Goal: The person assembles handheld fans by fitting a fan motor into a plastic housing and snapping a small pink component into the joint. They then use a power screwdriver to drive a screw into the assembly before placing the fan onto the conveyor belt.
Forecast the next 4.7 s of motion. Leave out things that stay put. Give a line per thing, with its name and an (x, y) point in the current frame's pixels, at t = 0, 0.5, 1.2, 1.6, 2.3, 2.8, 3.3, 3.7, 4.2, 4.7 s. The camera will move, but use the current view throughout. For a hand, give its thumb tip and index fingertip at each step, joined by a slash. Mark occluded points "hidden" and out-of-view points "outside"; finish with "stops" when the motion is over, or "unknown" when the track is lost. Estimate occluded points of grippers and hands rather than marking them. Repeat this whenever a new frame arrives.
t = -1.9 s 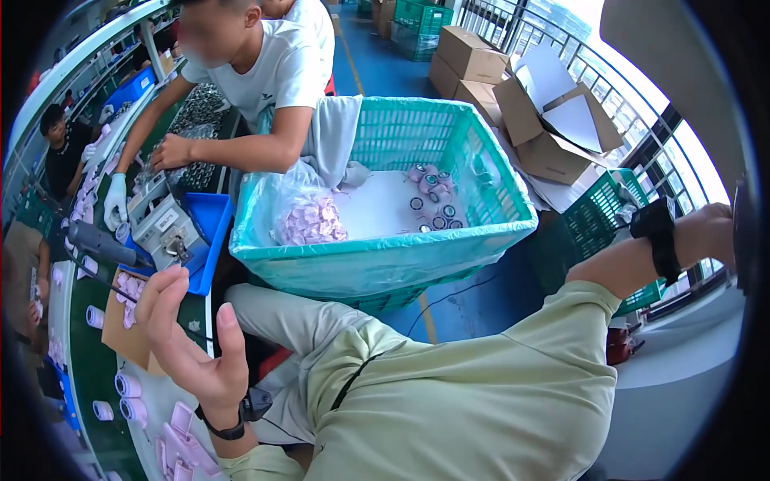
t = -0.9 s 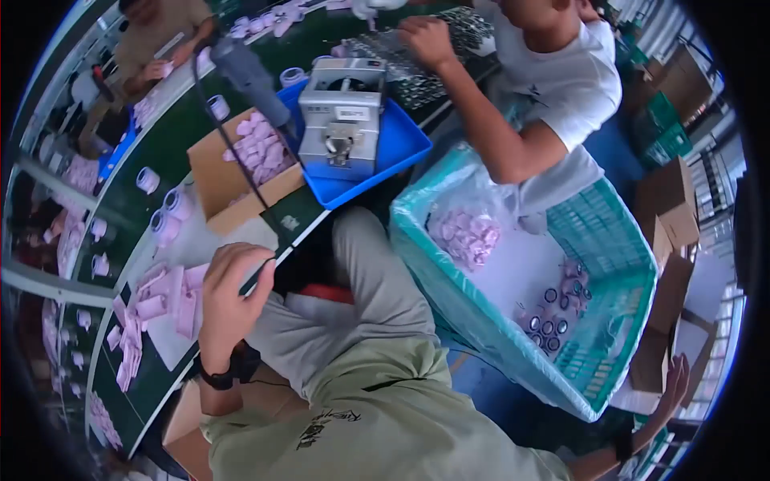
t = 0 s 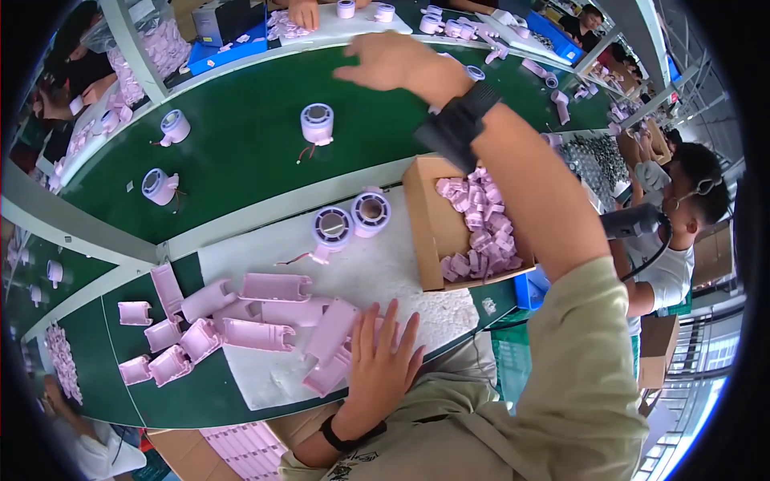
round pink fan motor head: (472, 75) (407, 75) (454, 339) (471, 336) (430, 343) (411, 332) (416, 305) (416, 306) (426, 313) (426, 319)
pink plastic handle housing: hidden hidden (366, 295) (363, 344) (418, 393) (424, 386) (443, 357) (437, 359) (445, 359) (442, 372)
small pink joint clip: hidden hidden hidden hidden hidden (451, 266) (465, 333) (449, 337) (440, 341) (437, 349)
left hand: (421, 348)/(418, 321) (398, 355)/(409, 335) (394, 306)/(366, 300) (393, 364)/(365, 332) (428, 382)/(443, 367) (402, 371)/(442, 337) (448, 348)/(448, 314) (438, 352)/(430, 321) (447, 352)/(440, 324) (438, 359)/(439, 326)
right hand: (339, 76)/(357, 57) (403, 75)/(415, 64) (439, 341)/(451, 306) (465, 347)/(473, 302) (472, 326)/(460, 289) (453, 260)/(451, 252) (477, 322)/(474, 308) (451, 352)/(448, 327) (444, 345)/(451, 323) (443, 355)/(449, 338)

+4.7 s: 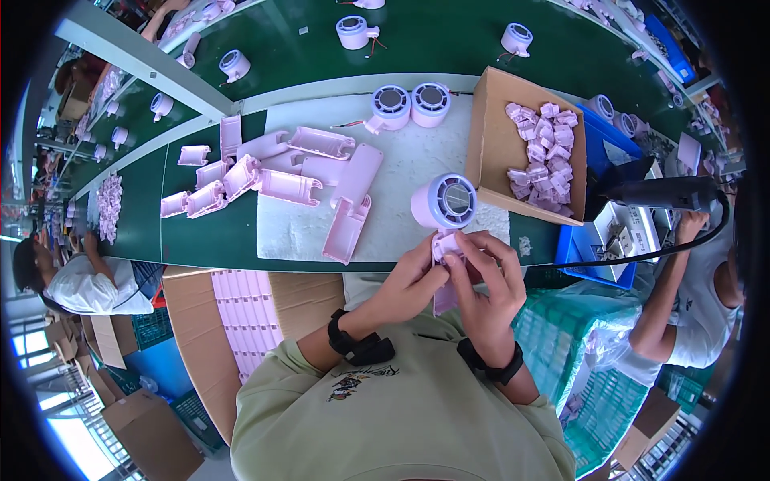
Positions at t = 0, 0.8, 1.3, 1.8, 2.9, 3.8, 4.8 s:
round pink fan motor head: (444, 202) (445, 203) (451, 205) (468, 228) (479, 190) (532, 214) (524, 198)
pink plastic handle housing: (445, 279) (449, 279) (453, 281) (472, 285) (460, 284) (500, 287) (497, 275)
small pink joint clip: (448, 247) (449, 247) (455, 249) hidden (475, 248) (514, 260) (510, 243)
black electric screwdriver: (662, 194) (662, 194) (662, 194) (662, 194) (679, 281) (638, 327) (615, 301)
left hand: (448, 265)/(462, 232) (454, 267)/(469, 232) (455, 274)/(469, 241) (459, 266)/(482, 247) (406, 227)/(436, 242) (507, 238)/(520, 255) (510, 228)/(516, 240)
right hand: (452, 258)/(463, 237) (456, 259)/(467, 240) (466, 257)/(473, 245) (490, 264)/(490, 253) (673, 229)/(689, 230) (672, 327)/(680, 309) (648, 316)/(659, 289)

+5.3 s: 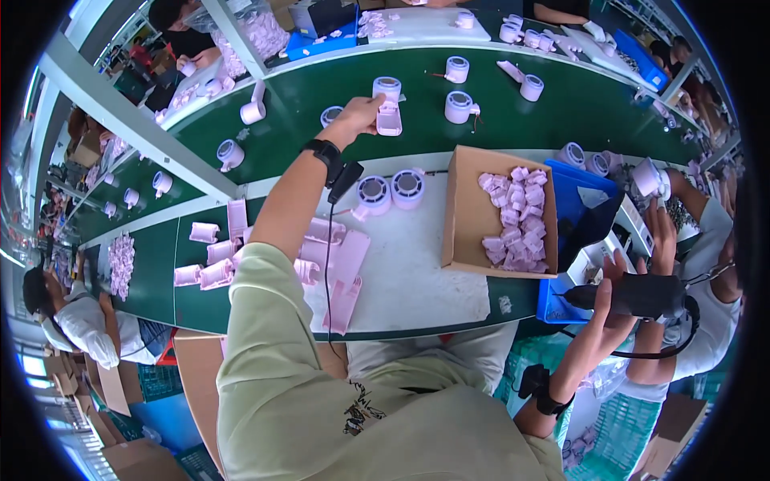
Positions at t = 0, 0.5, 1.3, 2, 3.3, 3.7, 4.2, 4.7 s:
round pink fan motor head: (458, 107) (442, 141) (409, 206) (417, 296) (390, 265) (408, 259) (422, 275) (387, 295)
pink plastic handle housing: (389, 119) (537, 129) stops
pink plastic handle housing: (342, 305) (342, 305) (371, 296) (348, 290) (380, 332) (411, 330) (415, 346) (428, 334)
small pink joint clip: (389, 107) (392, 122) stops
small pink joint clip: hidden hidden hidden hidden (492, 235) (426, 302) (418, 314) (423, 316)
black electric screwdriver: (628, 296) (607, 246) stops
left hand: (383, 92)/(387, 108) (378, 217)/(353, 212) (373, 318)/(372, 301) (356, 300)/(345, 279) (364, 302)/(424, 294) (419, 314)/(441, 291) (427, 330)/(444, 308) (411, 324)/(433, 298)
right hand: (608, 284)/(634, 272) (442, 98)/(431, 82) (409, 202)/(438, 186) (414, 309)/(424, 274) (502, 245)/(499, 228) (447, 311)/(439, 287) (437, 327)/(430, 314) (420, 338)/(418, 317)

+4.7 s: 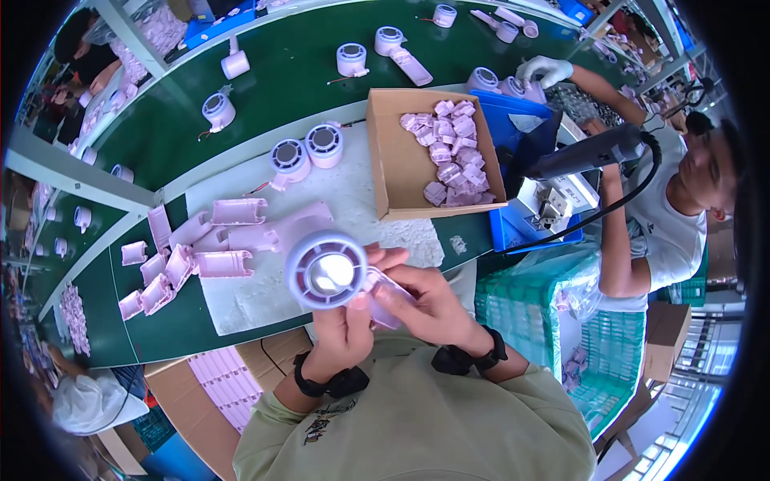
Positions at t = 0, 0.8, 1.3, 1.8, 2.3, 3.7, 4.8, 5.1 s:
round pink fan motor head: (326, 269) (430, 245) (438, 228) (428, 231) (421, 200) (240, 71) stops
round pink fan motor head: (444, 16) (444, 16) (444, 16) (444, 16) (444, 16) (444, 16) (402, 193) (392, 235)
pink plastic handle housing: (385, 301) (392, 327) (432, 302) (436, 308) (422, 283) (281, 103) stops
small pink joint clip: (373, 281) (401, 296) (437, 272) (440, 272) (428, 243) (278, 86) stops
black electric screwdriver: (587, 154) (627, 229) (589, 296) (562, 291) (573, 279) hidden (568, 167) (568, 167)
left hand: (363, 295)/(379, 259) (399, 274)/(426, 282) (428, 254)/(453, 261) (426, 257)/(452, 262) (413, 226)/(431, 239) (391, 295)/(387, 260) (373, 284)/(362, 243) (310, 237)/(301, 208)
right hand: (378, 307)/(369, 285) (611, 199)/(622, 193) (613, 280)/(618, 262) (572, 283)/(587, 253) (597, 270)/(609, 242) outside outside (340, 255)/(344, 213)

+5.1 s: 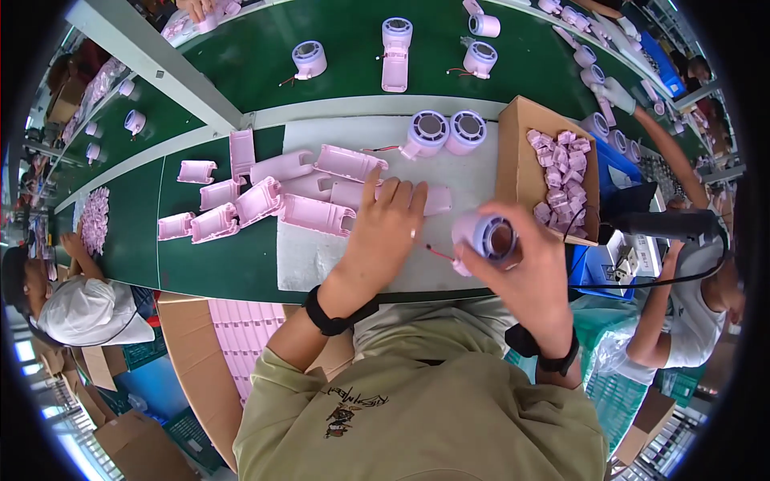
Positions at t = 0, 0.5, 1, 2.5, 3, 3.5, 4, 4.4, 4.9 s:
round pink fan motor head: (485, 238) (492, 251) (516, 343) (510, 268) (455, 227) (480, 232) (476, 222) (486, 232) (501, 219)
pink plastic handle housing: (417, 201) (401, 250) (466, 279) (479, 317) (475, 304) (482, 303) (494, 280) (503, 309) (506, 282)
small pink joint clip: hidden hidden hidden hidden hidden (563, 217) (505, 271) (501, 283) (503, 266)
left hand: (417, 215)/(421, 183) (393, 249)/(400, 220) (465, 286)/(476, 270) (502, 314)/(503, 306) (468, 283)/(486, 256) (476, 289)/(506, 262) (492, 278)/(498, 245) (499, 291)/(517, 254) (514, 260)/(521, 249)
right hand: (469, 246)/(490, 207) (490, 279)/(513, 230) (513, 385)/(575, 321) (520, 302)/(537, 262) (498, 307)/(493, 294) (572, 212)/(571, 209) (521, 279)/(525, 262) (509, 304)/(511, 292) (544, 373)/(560, 363)

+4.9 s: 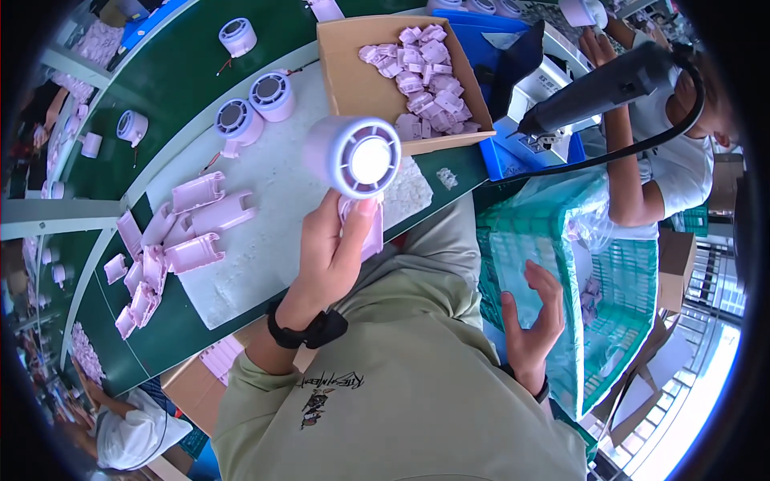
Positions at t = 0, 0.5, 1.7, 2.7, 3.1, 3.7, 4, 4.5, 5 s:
round pink fan motor head: (355, 156) (362, 152) (288, 178) (322, 213) (372, 187) (408, 163) (405, 166) (404, 164) outside
pink plastic handle housing: (363, 228) (385, 252) (368, 241) (359, 288) (389, 275) (425, 259) (424, 264) (427, 269) (276, 34)
small pink joint clip: (361, 209) (382, 212) (347, 222) (349, 265) (383, 248) (422, 222) (421, 228) (424, 230) hidden
black electric screwdriver: (596, 93) (596, 93) (596, 93) (619, 114) (641, 150) (604, 222) (589, 227) (585, 235) (652, 193)
left hand: (364, 199)/(380, 178) (354, 193)/(409, 191) (329, 189)/(373, 173) (344, 241)/(367, 238) (389, 219)/(406, 229) (430, 192)/(447, 209) (430, 195)/(445, 213) (428, 196)/(444, 211) (291, 0)/(279, 14)
right hand: (502, 294)/(514, 277) (453, 243)/(458, 200) (358, 215)/(343, 221) (574, 77)/(599, 72) (612, 113)/(631, 109) (616, 210)/(639, 182) (592, 212)/(622, 181) (615, 238)/(644, 192) (650, 181)/(654, 161)

